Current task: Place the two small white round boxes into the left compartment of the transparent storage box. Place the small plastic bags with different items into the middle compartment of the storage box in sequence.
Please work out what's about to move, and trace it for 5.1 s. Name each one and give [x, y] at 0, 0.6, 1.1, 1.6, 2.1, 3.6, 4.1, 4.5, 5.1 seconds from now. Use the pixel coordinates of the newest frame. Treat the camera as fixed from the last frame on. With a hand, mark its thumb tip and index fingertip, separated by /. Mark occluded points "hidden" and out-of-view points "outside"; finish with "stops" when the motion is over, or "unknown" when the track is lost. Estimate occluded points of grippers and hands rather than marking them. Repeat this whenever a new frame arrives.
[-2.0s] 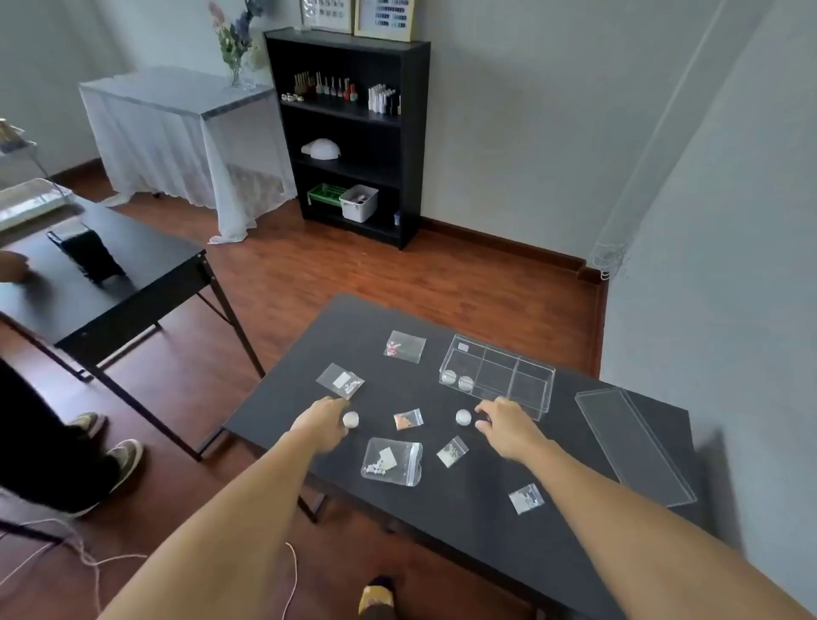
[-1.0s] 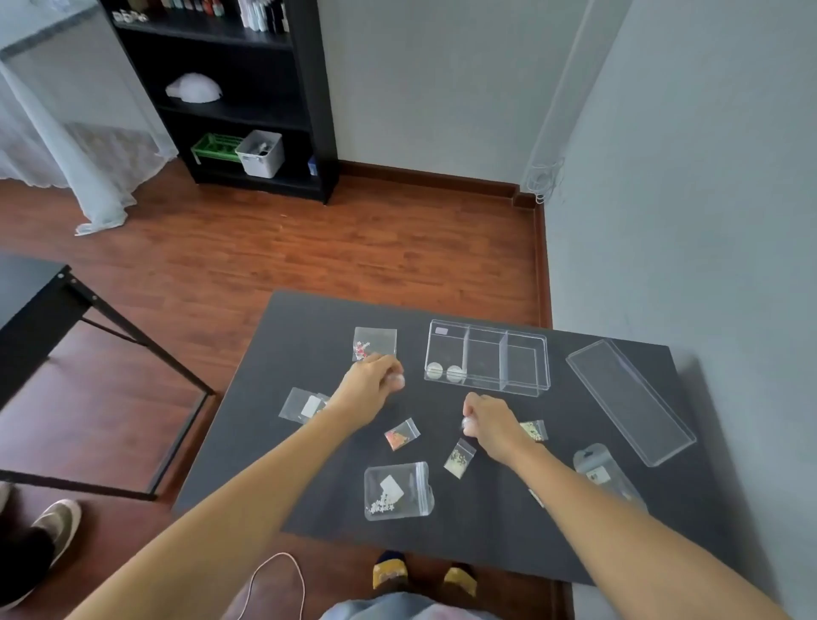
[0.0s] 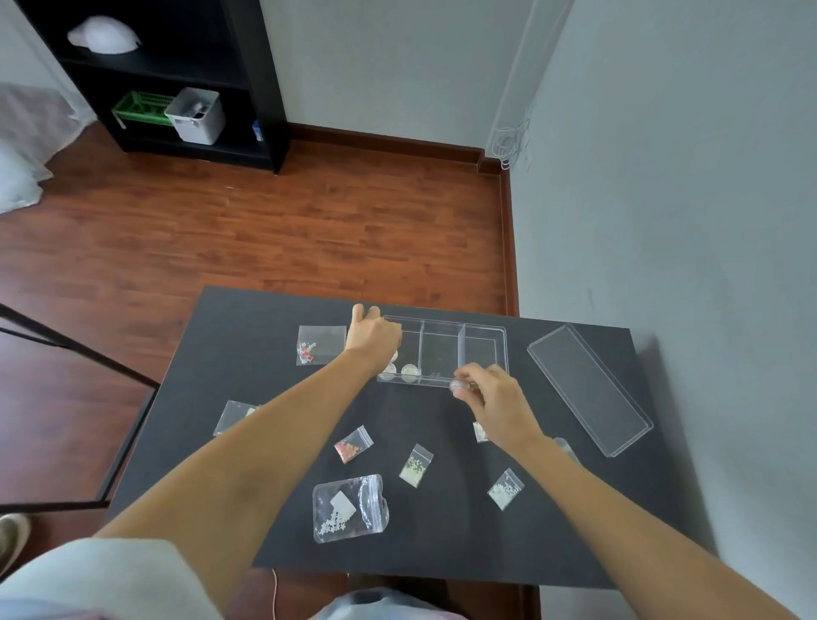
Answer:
small white round box: [458, 386] [428, 338] [407, 353] stops
small bag of pale green pieces: [416, 465] [416, 465] [416, 465] [416, 465] [416, 465] [433, 364] [435, 373] stops
small bag of pale yellow pieces: [480, 432] [480, 432] [480, 432] [480, 432] [480, 432] [524, 386] [521, 389] [502, 373] [451, 375]
left hand: [378, 346]/[390, 346] [396, 374]/[389, 313] [395, 377]/[387, 311] [395, 377]/[388, 310] [424, 451]/[427, 418] [430, 347]/[432, 354] [418, 355]/[422, 353] [415, 353]/[426, 341] [357, 449]/[362, 414]
right hand: [459, 387]/[456, 378] [425, 337]/[423, 332] [414, 344]/[407, 344] [421, 345]/[408, 335] [523, 414]/[513, 407] [537, 379]/[530, 386] [523, 379]/[529, 383] [505, 364]/[501, 370] [454, 350]/[447, 358]

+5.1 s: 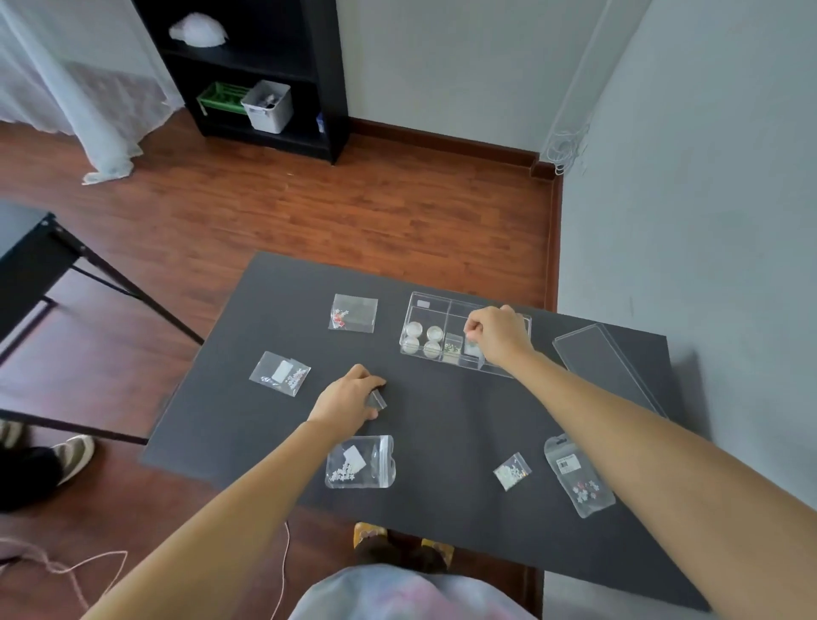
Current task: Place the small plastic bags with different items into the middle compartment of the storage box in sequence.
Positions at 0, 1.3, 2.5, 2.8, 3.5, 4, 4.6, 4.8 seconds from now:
small bag of orange pieces: [374, 400] [464, 337] [454, 351] stops
small bag of silvery white pieces: [512, 472] [510, 472] [510, 443] [497, 362] [473, 349] stops
clear zip pouch of white beads: [360, 463] [360, 463] [360, 463] [360, 463] [364, 473] [381, 447] [486, 344] [508, 328]
left hand: [373, 411]/[382, 381] [455, 325]/[460, 329] [443, 350]/[457, 332] [381, 434]/[395, 406] [366, 458]/[395, 455] [393, 424]/[399, 420] [485, 318]/[488, 321] [497, 304]/[503, 307]
right hand: [477, 331]/[469, 338] [507, 442]/[519, 438] [520, 439]/[528, 450] [509, 358]/[506, 366] [479, 339]/[477, 343] [498, 348]/[497, 333] [561, 461]/[581, 424] [562, 467]/[581, 429]

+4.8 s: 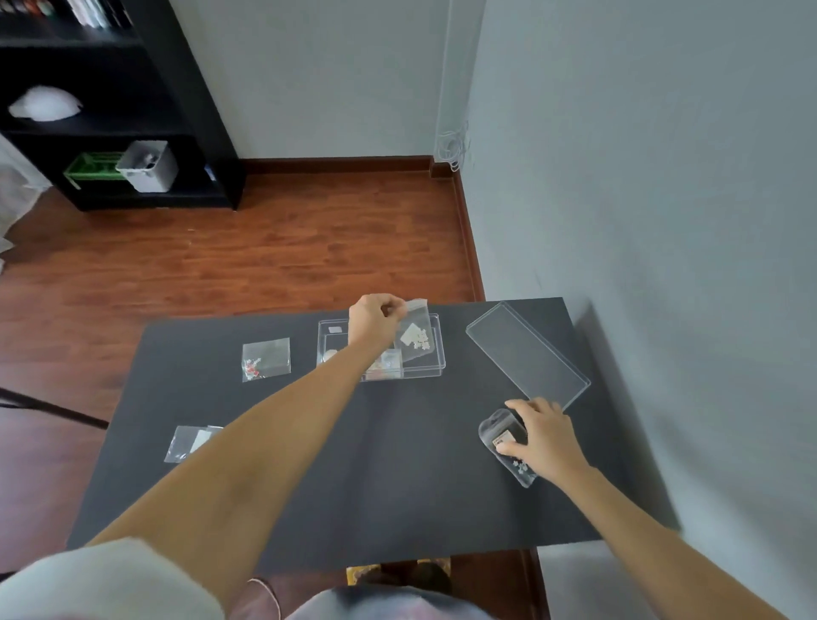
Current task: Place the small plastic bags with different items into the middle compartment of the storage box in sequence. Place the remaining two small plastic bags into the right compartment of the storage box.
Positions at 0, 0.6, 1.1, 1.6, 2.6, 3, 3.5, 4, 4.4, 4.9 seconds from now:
clear zip pouch of white beads: [414, 331] [421, 347] [421, 348] [417, 348] hidden hidden hidden hidden hidden hidden
clear zip pouch of colorful charms: [509, 447] [508, 449] [498, 419] [451, 340] [419, 344] [419, 345] [412, 340] stops
small clear bag with white label: [194, 442] [194, 442] [194, 442] [194, 442] [194, 442] [194, 442] [194, 442] [206, 442] [210, 443] [216, 459]
small clear bag with red charms: [266, 359] [266, 359] [266, 359] [266, 359] [266, 359] [266, 359] [266, 359] [265, 360] [268, 360] [275, 373]
left hand: [398, 311]/[405, 312] [412, 323]/[416, 325] [391, 327]/[404, 328] [385, 345]/[384, 321] [366, 364]/[354, 340] [366, 364]/[354, 340] [327, 353]/[320, 334] [205, 433]/[180, 422] [225, 435]/[174, 423] [216, 454]/[204, 450]
right hand: [498, 445]/[508, 404] [500, 450]/[510, 417] [514, 398]/[512, 392] [465, 329]/[463, 319] [409, 359]/[426, 337] [413, 366]/[426, 339] [389, 316]/[391, 307] [274, 349]/[273, 346] [265, 364]/[267, 336] [285, 373]/[283, 366]

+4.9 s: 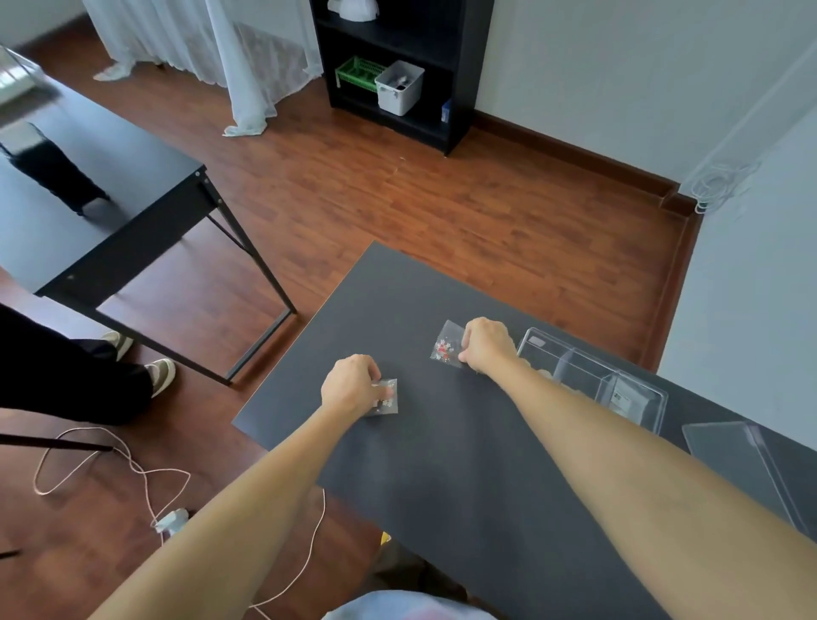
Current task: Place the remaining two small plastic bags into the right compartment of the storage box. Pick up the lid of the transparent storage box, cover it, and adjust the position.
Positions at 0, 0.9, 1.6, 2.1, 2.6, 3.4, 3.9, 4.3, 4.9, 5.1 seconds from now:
small clear bag with white label: [380, 396] [502, 377] [610, 386] [638, 404] [633, 404] [626, 412] stops
small clear bag with red charms: [449, 344] [630, 385] [624, 399] [616, 414] [612, 420] hidden hidden hidden hidden hidden
transparent storage box lid: [744, 476] [744, 476] [744, 476] [744, 476] [744, 476] [768, 509] [752, 516] [789, 481] [704, 358] [654, 348]
left hand: [383, 392]/[376, 383] [486, 360]/[499, 360] [594, 380]/[604, 374] [614, 398]/[627, 390] [619, 416]/[630, 398] [723, 460]/[738, 428] [699, 473]/[721, 439] [712, 403]/[726, 404] [630, 305]/[624, 302] [583, 299]/[576, 303]
right hand: [469, 356]/[469, 346] [680, 387]/[657, 373] [669, 416]/[663, 407] [655, 420]/[651, 414] [644, 426]/[635, 413] [749, 550]/[785, 548] [735, 579]/[791, 590] outside [801, 425]/[795, 426] [742, 395]/[740, 399]

